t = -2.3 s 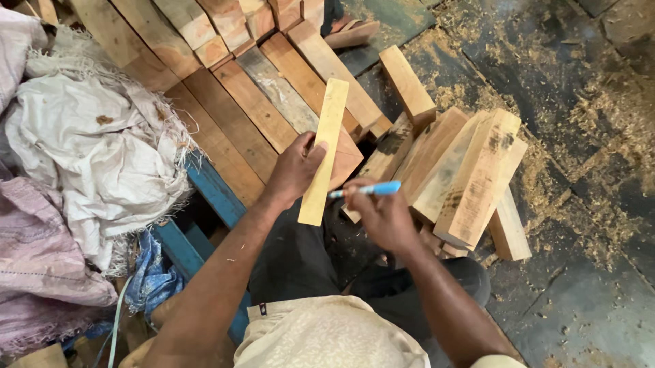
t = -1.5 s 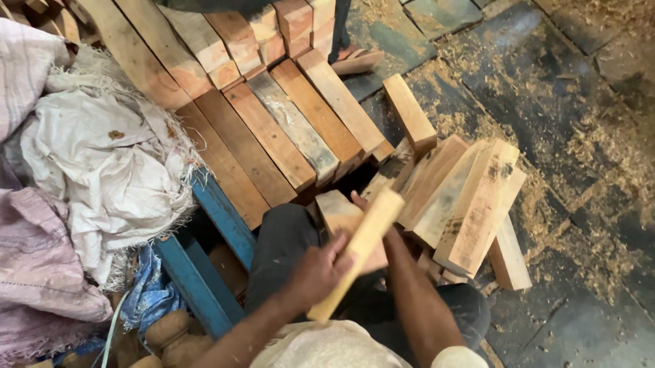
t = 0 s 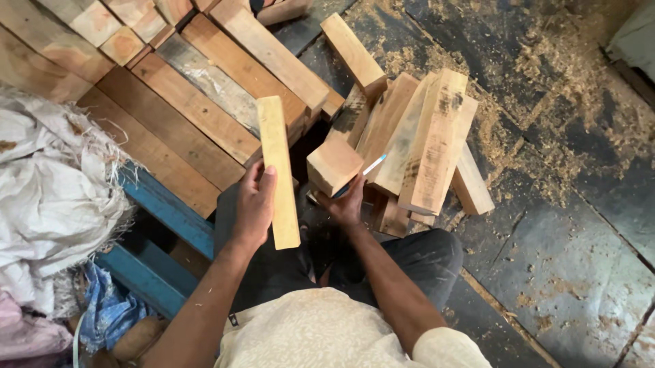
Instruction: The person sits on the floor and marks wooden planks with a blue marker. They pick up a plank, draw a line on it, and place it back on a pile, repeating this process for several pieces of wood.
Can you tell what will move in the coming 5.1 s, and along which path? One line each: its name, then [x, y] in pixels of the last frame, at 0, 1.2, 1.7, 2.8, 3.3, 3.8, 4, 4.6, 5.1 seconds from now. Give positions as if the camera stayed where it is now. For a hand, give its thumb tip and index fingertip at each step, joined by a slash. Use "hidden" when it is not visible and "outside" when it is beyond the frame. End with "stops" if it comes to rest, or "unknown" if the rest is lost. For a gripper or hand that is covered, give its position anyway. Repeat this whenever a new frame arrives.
flat yellow wooden strip: [277, 172] [352, 189] [352, 189] [352, 186] [351, 184] [353, 188] [353, 187] [347, 194] [325, 174]
blue and white marker: [361, 175] [403, 200] [402, 196] [396, 189] [394, 187] [370, 243] [387, 213] [375, 194] [378, 190]
reddish wooden block with grey patch: [335, 169] [368, 192] [368, 192] [368, 192] [368, 192] [368, 192] [368, 192] [358, 200] [359, 180]
left hand: [272, 166]/[278, 160] [355, 185]/[349, 173] [357, 185]/[352, 173] [357, 183]/[349, 170] [355, 181]/[345, 167] [357, 184]/[347, 169] [356, 185]/[347, 172] [349, 194]/[342, 178] [324, 170]/[328, 166]
right hand: [318, 191]/[349, 163] [390, 200]/[397, 187] [402, 193]/[394, 181] [389, 186]/[384, 176] [388, 184]/[382, 174] [362, 238]/[360, 233] [374, 212]/[369, 214] [370, 225]/[375, 176] [341, 196]/[378, 178]

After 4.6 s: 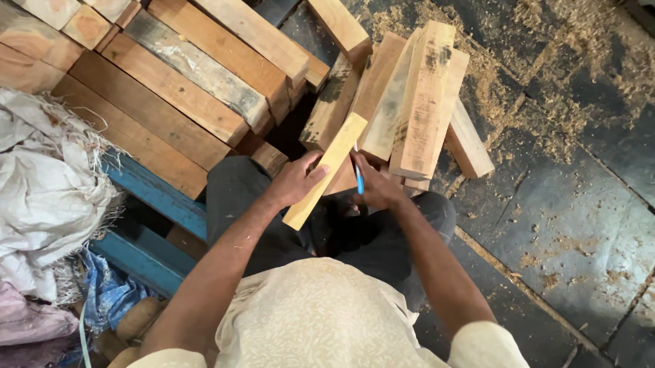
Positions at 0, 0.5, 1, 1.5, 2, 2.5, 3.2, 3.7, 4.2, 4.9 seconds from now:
flat yellow wooden strip: [325, 171] [300, 151] [310, 165] [312, 165] [312, 161] [313, 159] [309, 160] [313, 159] [313, 162] [225, 161]
blue and white marker: [357, 170] [361, 165] [345, 176] [369, 164] [354, 159] [351, 159] [343, 164] [347, 224] [355, 170] hidden
reddish wooden block with grey patch: [340, 176] [340, 156] [327, 169] [327, 164] [327, 164] [327, 164] [327, 164] [327, 164] [335, 171] [461, 102]
left hand: [326, 170]/[321, 155] [298, 146]/[304, 142] [310, 161]/[311, 158] [314, 160]/[313, 156] [313, 158]/[310, 150] [315, 155]/[306, 142] [311, 156]/[306, 145] [312, 156]/[306, 142] [311, 159]/[312, 150] [216, 156]/[225, 155]
right hand: [354, 201]/[357, 151] [323, 174]/[360, 153] [307, 193]/[342, 165] [368, 159]/[360, 150] [346, 157]/[343, 148] [343, 156]/[341, 146] [334, 163]/[333, 167] [334, 215]/[333, 207] [316, 183]/[342, 167] [444, 69]/[452, 82]

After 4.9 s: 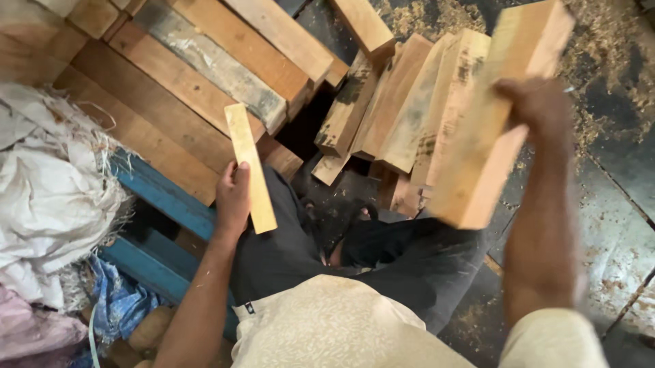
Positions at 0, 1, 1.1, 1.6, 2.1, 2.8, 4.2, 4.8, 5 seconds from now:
flat yellow wooden strip: [251, 169] [261, 152] [263, 153] [255, 152] [255, 163] [337, 167] stops
blue and white marker: hidden [349, 47] [351, 45] outside [423, 99] [383, 172] [393, 163] [385, 162] [383, 163]
reddish wooden block with grey patch: [499, 114] [522, 88] stops
pale wooden block: [278, 33] outside outside [344, 37] [365, 162] [356, 175] [363, 171] stops
left hand: [243, 164]/[249, 161] [256, 148]/[250, 143] [258, 150]/[253, 145] [251, 150]/[245, 150] [246, 162]/[256, 157] [336, 164]/[335, 156] [345, 165]/[343, 162] stops
right hand: [499, 87]/[505, 100] [314, 86]/[342, 38] [313, 81]/[339, 39] [378, 60]/[415, 10] [366, 159]/[397, 119] [345, 200]/[370, 158] [385, 156]/[376, 147] [374, 158]/[369, 151] [371, 160]/[367, 150]

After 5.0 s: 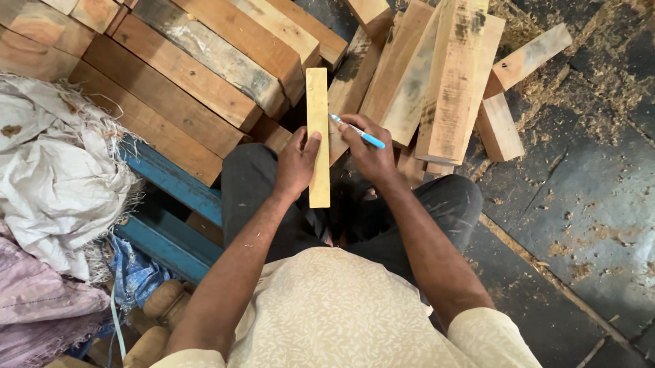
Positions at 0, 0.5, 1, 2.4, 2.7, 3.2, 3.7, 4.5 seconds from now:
flat yellow wooden strip: [318, 138] [320, 138] [313, 144] [312, 132] [317, 126] [316, 122] stops
blue and white marker: [357, 131] [365, 166] [355, 116] [358, 145] [358, 140] [355, 133] [364, 113] [358, 112]
pale wooden block: [337, 140] [337, 140] [332, 138] [337, 136] [338, 130] [335, 129] stops
left hand: [317, 134]/[319, 133] [319, 134]/[319, 133] [310, 140]/[310, 141] [307, 129]/[317, 126] [315, 122]/[318, 118] [316, 118]/[317, 112] stops
right hand: [343, 127]/[342, 120] [352, 168]/[348, 169] [343, 130]/[335, 116] [320, 154]/[361, 131] [322, 155]/[359, 127] [328, 157]/[355, 121] [352, 107]/[352, 97] [343, 106]/[342, 98]

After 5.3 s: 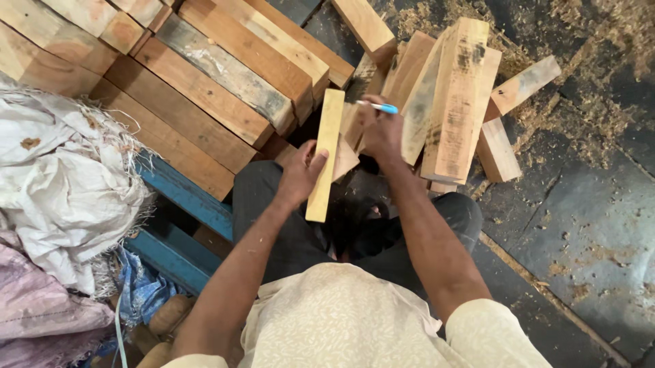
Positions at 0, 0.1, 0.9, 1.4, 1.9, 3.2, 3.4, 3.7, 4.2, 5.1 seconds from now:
flat yellow wooden strip: [325, 155] [325, 158] [243, 157] [299, 157] [337, 161] [350, 163] [349, 163] [349, 161] [348, 158] [295, 164]
blue and white marker: [377, 105] [389, 112] [365, 139] [361, 164] [375, 174] [399, 158] [397, 156] [393, 153] [390, 149] [365, 144]
pale wooden block: [342, 159] [342, 159] [340, 158] [340, 153] [359, 168] [368, 163] [368, 163] [368, 163] [368, 163] [349, 162]
left hand: [325, 153]/[323, 147] [323, 160]/[320, 150] [233, 160]/[245, 151] [293, 155]/[299, 148] [335, 160]/[338, 154] [352, 160]/[350, 151] [350, 160]/[347, 152] [351, 158]/[346, 151] [349, 154]/[343, 146] [289, 159]/[296, 155]
right hand: [365, 105]/[363, 105] [372, 115]/[369, 120] [339, 171]/[363, 125] [329, 179]/[356, 153] [340, 187]/[363, 162] [388, 153]/[384, 145] [385, 151]/[381, 143] [380, 149]/[378, 139] [376, 146]/[375, 137] [367, 182]/[349, 131]

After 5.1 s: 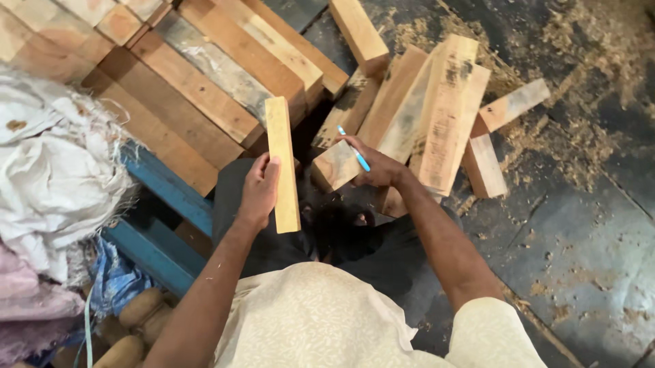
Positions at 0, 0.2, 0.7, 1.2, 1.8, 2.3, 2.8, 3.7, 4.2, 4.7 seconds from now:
flat yellow wooden strip: [283, 165] [283, 164] [324, 164] [325, 166] [326, 164] [327, 162] [328, 161] [320, 165] [251, 157] [253, 157]
blue and white marker: [354, 149] [361, 159] [358, 180] [384, 161] [370, 159] [367, 161] [361, 180] [350, 179] [482, 135] [526, 64]
pale wooden block: [337, 166] [335, 164] [341, 168] [343, 166] [343, 166] [343, 166] [343, 166] [337, 169] [444, 143] [485, 129]
left hand: [276, 159]/[285, 156] [277, 160]/[287, 156] [322, 161]/[322, 153] [325, 162]/[325, 153] [328, 159]/[325, 151] [328, 161]/[324, 152] [327, 159]/[324, 151] [320, 163]/[323, 160] [244, 152]/[252, 146] [247, 154]/[253, 152]
right hand: [354, 187]/[339, 136] [332, 189]/[354, 145] [323, 181]/[358, 166] [376, 156]/[371, 148] [359, 154]/[357, 145] [355, 157]/[355, 147] [348, 180]/[347, 172] [316, 197]/[352, 169] [444, 125]/[482, 118] [485, 68]/[532, 50]

